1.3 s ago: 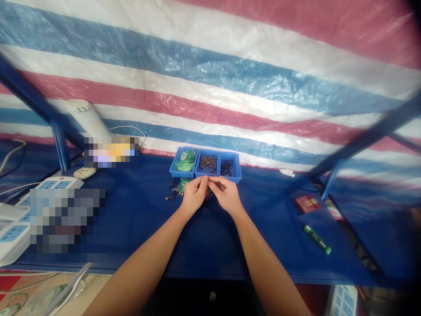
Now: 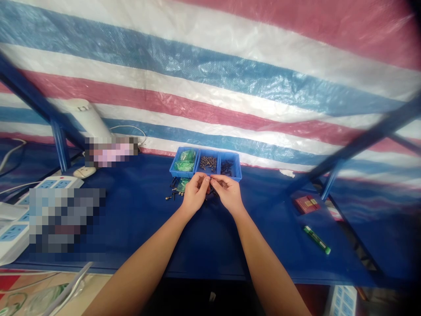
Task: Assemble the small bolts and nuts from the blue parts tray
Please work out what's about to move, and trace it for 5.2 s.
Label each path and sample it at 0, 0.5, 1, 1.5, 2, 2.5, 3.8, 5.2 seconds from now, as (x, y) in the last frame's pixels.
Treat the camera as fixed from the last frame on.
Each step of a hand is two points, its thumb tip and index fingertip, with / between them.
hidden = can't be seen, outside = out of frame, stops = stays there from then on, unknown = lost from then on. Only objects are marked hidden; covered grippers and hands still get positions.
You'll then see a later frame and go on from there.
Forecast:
small black bolt: hidden hidden hidden hidden hidden (203, 183) (210, 179) (208, 176)
left hand: (209, 179)/(209, 181) (209, 180)/(209, 185) (208, 179)/(206, 190) (197, 175)/(198, 188) (185, 169)/(189, 184) (196, 173)/(197, 186) (208, 182)/(209, 183) (207, 178)/(207, 184)
right hand: (212, 181)/(211, 177) (212, 181)/(211, 177) (211, 183)/(209, 179) (213, 180)/(213, 170) (201, 201)/(199, 199) (207, 188)/(202, 186) (212, 180)/(211, 179) (210, 180)/(207, 176)

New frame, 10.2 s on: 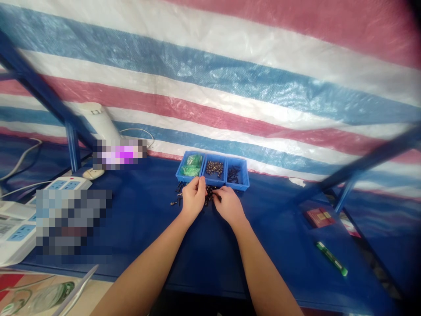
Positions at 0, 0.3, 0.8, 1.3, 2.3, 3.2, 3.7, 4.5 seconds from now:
left hand: (203, 179)/(204, 191) (205, 180)/(205, 192) (206, 181)/(206, 192) (218, 188)/(219, 185) (213, 184)/(213, 187) (213, 185)/(213, 189) (214, 185)/(214, 185) (212, 184)/(212, 189)
right hand: (216, 195)/(211, 192) (214, 196)/(211, 195) (217, 188)/(214, 184) (221, 184)/(218, 185) (216, 188)/(214, 183) stops

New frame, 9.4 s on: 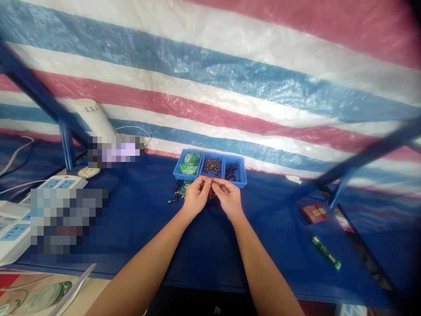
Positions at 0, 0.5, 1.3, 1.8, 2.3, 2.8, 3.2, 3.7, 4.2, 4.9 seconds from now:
left hand: (211, 181)/(211, 186) (204, 178)/(208, 186) (200, 176)/(205, 185) (209, 181)/(212, 178) stops
right hand: (214, 185)/(212, 181) (217, 183)/(216, 177) (210, 201)/(210, 201) (217, 184)/(215, 180) (216, 185)/(213, 181) (216, 184)/(213, 180) (213, 187)/(212, 181) (217, 183)/(215, 182) (214, 185)/(213, 181) (214, 187)/(213, 181)

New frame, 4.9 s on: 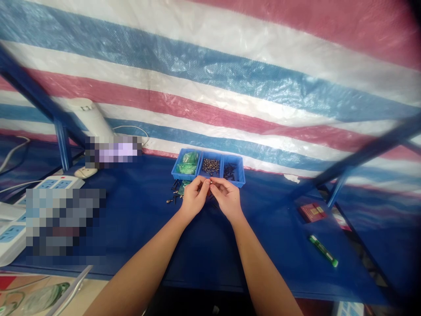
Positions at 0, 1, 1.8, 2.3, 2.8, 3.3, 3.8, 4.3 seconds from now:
small black bolt: hidden hidden hidden hidden hidden (204, 189) (215, 181) (211, 181)
left hand: (209, 183)/(209, 188) (209, 183)/(210, 183) (201, 178)/(203, 188) (194, 182)/(197, 175) (194, 182)/(197, 175) (197, 181)/(201, 176) (213, 184)/(214, 182) (210, 182)/(211, 185)
right hand: (212, 186)/(211, 181) (213, 185)/(212, 180) (217, 183)/(214, 178) (206, 200)/(204, 196) (200, 203)/(198, 203) (207, 190)/(205, 190) (220, 180)/(216, 182) (213, 184)/(212, 180)

